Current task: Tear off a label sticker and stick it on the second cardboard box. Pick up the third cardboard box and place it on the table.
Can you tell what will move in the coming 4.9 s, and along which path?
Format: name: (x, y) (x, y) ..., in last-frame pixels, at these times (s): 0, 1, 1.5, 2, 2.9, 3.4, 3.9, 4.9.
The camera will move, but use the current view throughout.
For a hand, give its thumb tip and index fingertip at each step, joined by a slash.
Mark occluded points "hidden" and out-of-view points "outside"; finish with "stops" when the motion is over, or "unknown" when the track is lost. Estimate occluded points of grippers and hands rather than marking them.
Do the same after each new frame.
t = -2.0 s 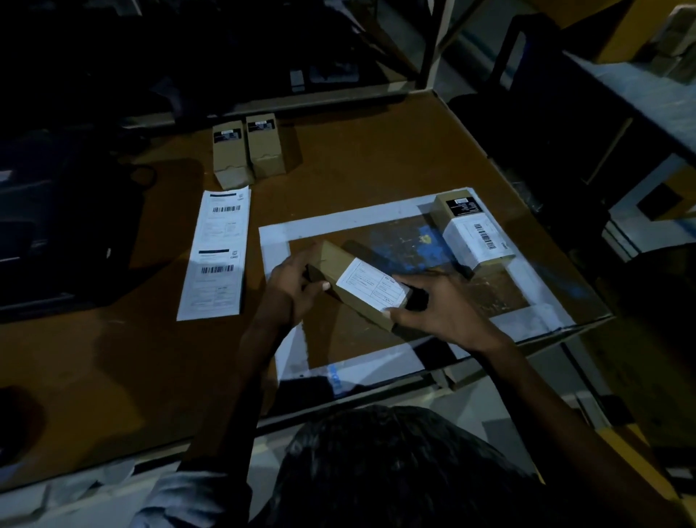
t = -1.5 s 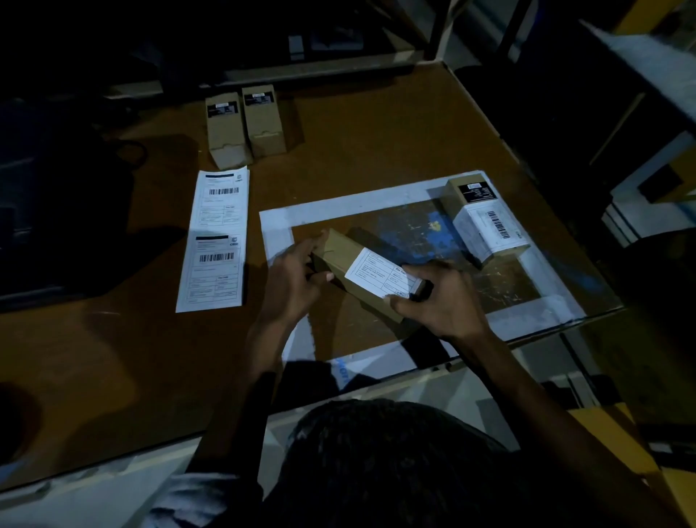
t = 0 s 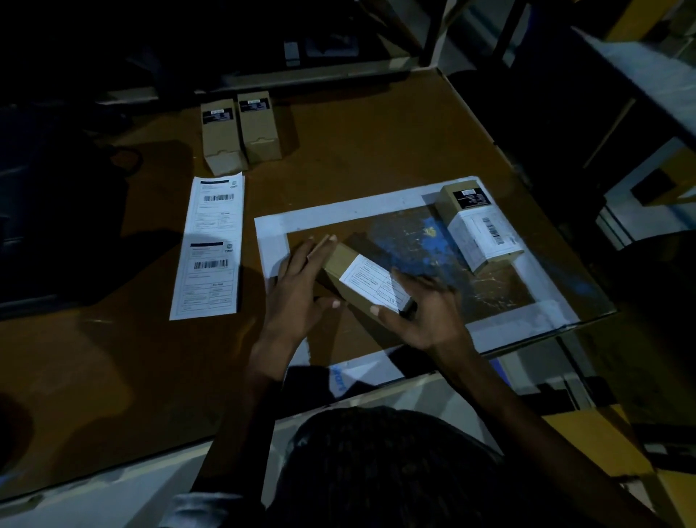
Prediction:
small cardboard box with white label: (364, 281) (360, 279) (361, 280) (356, 281) (412, 260) (437, 234) (446, 231) (450, 237)
left hand: (335, 305)/(330, 234) (335, 303)/(326, 233) (341, 306)/(320, 250) (327, 299)/(314, 265) (364, 254)/(370, 210) (416, 221)/(408, 184) (416, 226)/(402, 203) (219, 169)/(205, 155)
right hand: (374, 303)/(394, 273) (375, 306)/(385, 259) (400, 304)/(437, 254) (405, 280)/(409, 271) (421, 310)/(458, 276) (448, 282)/(460, 256) (452, 271)/(463, 249) (239, 174)/(244, 160)

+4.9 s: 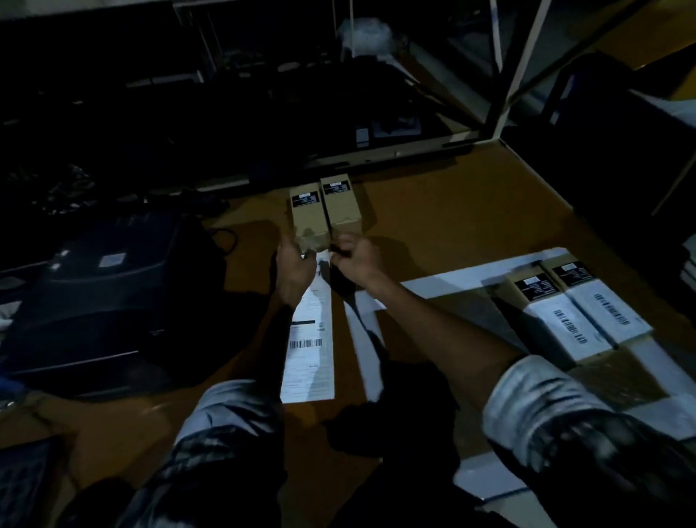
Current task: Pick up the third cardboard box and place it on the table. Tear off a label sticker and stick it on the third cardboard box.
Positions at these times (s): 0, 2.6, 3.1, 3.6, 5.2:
small cardboard box with black sticker: (310, 216) (441, 355) (445, 355) stops
strip of shipping labels on backing paper: (309, 327) (309, 327) (303, 329) (298, 332) (296, 337)
white barcode label sticker: (308, 358) (308, 358) (301, 365) (295, 371) (306, 367)
left hand: (313, 251)/(299, 238) (411, 372)/(416, 356) unknown
right hand: (333, 257)/(335, 242) (475, 331)/(470, 318) (435, 338)/(433, 315) (315, 381)/(326, 368) (337, 393)/(327, 378)

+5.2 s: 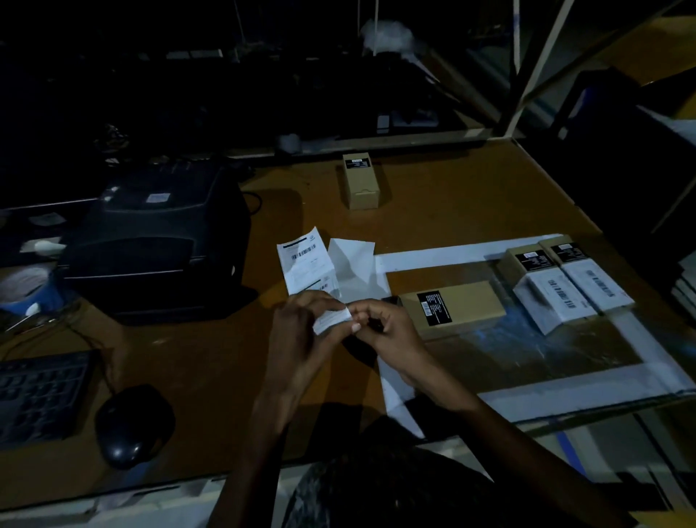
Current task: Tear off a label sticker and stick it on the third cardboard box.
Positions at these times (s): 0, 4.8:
strip of shipping labels on backing paper: (316, 281) (291, 291)
white barcode label sticker: (324, 306) (412, 273)
left hand: (357, 319)/(347, 308) (405, 272)/(389, 256)
right hand: (351, 326)/(344, 312) (427, 287)/(421, 284)

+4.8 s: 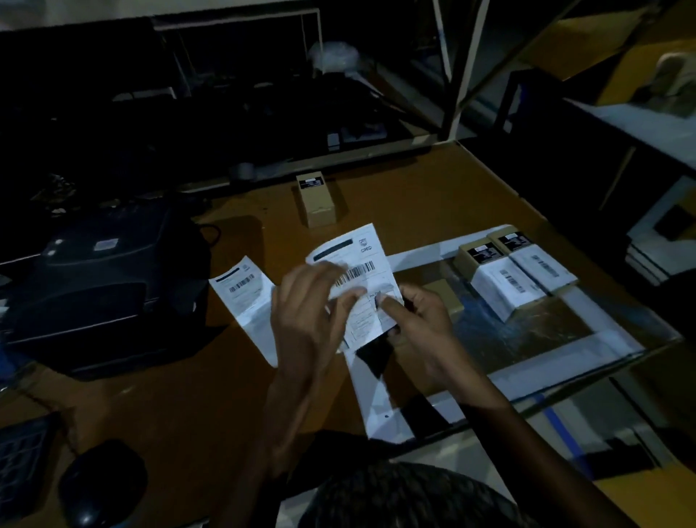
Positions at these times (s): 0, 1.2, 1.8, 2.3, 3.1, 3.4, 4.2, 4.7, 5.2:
white barcode label sticker: (357, 285) (455, 284) (429, 307) (431, 308) (433, 312) stops
left hand: (354, 285)/(338, 271) (450, 234)/(446, 241) (420, 264)/(417, 273) (425, 268)/(417, 274) (428, 273)/(422, 277) (427, 275)/(422, 279) (427, 275)/(422, 278) (429, 278)/(422, 282) (421, 285)/(388, 246)
right hand: (381, 295)/(374, 294) (461, 303)/(470, 303) (440, 319)/(452, 316) (444, 322)/(449, 318) (446, 324)/(451, 318) (447, 326)/(451, 317) (448, 327)/(453, 317) (445, 328)/(453, 315) (446, 326)/(451, 322)

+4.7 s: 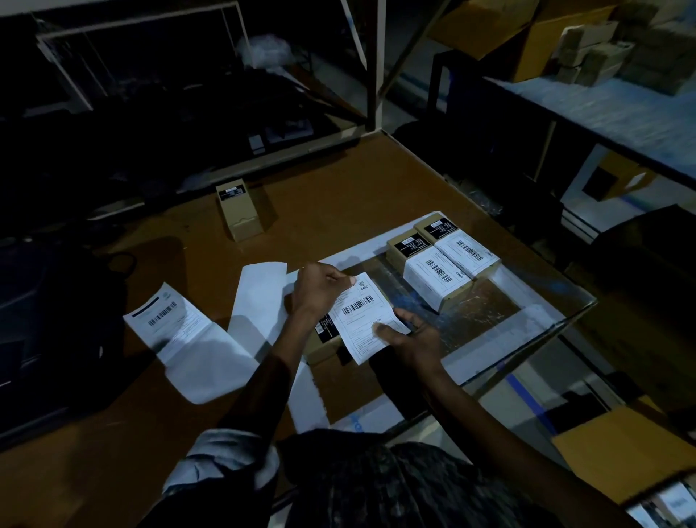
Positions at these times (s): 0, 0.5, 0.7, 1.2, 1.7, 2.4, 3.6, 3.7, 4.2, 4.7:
small cardboard box with black sticker: (333, 328) (333, 328) (335, 326) (337, 315) (335, 313) (336, 314) (358, 317) (361, 315) (363, 316) (354, 317)
left hand: (356, 281)/(351, 285) (348, 290)/(310, 253) (334, 300)/(295, 267) (301, 301)/(296, 282) (298, 300)/(300, 290) (302, 302)/(301, 290) (321, 304)/(312, 290) (332, 298)/(328, 284) (346, 296)/(345, 291) (329, 301)/(327, 301)
right hand: (377, 330)/(384, 315) (377, 329)/(383, 323) (373, 326)/(390, 321) (326, 342)/(339, 308) (317, 338)/(331, 298) (348, 316)/(361, 280) (382, 296)/(384, 283) (380, 296)/(375, 275) (365, 299)/(361, 287) (340, 297)/(333, 300)

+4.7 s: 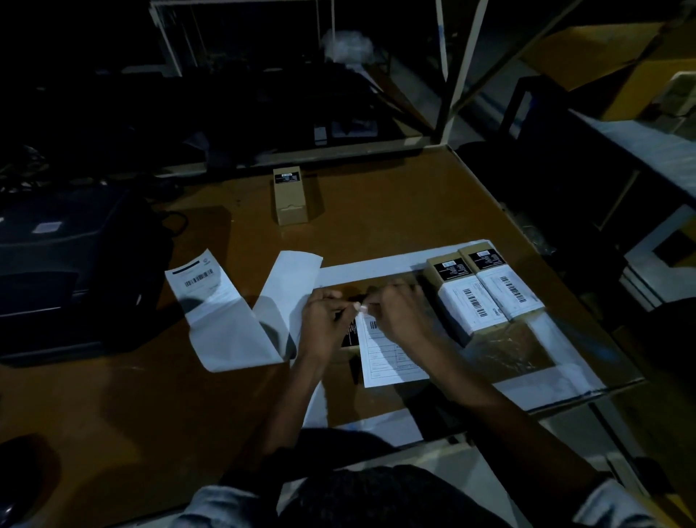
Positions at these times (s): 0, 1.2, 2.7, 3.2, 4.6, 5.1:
small cardboard box with black sticker: (377, 329) (376, 328) (362, 339) (364, 326) stops
white barcode label sticker: (389, 344) (385, 348) (383, 326) (382, 296) (382, 319) (381, 322)
left hand: (356, 305)/(354, 304) (347, 302)/(347, 305) (338, 329)/(322, 298) (357, 324)/(345, 268) (358, 338)/(378, 308) (353, 343)/(379, 316)
right hand: (367, 304)/(360, 305) (384, 309)/(372, 306) (409, 337)/(409, 342) (401, 320)/(417, 297) (392, 345)/(388, 306) (392, 346)/(389, 317)

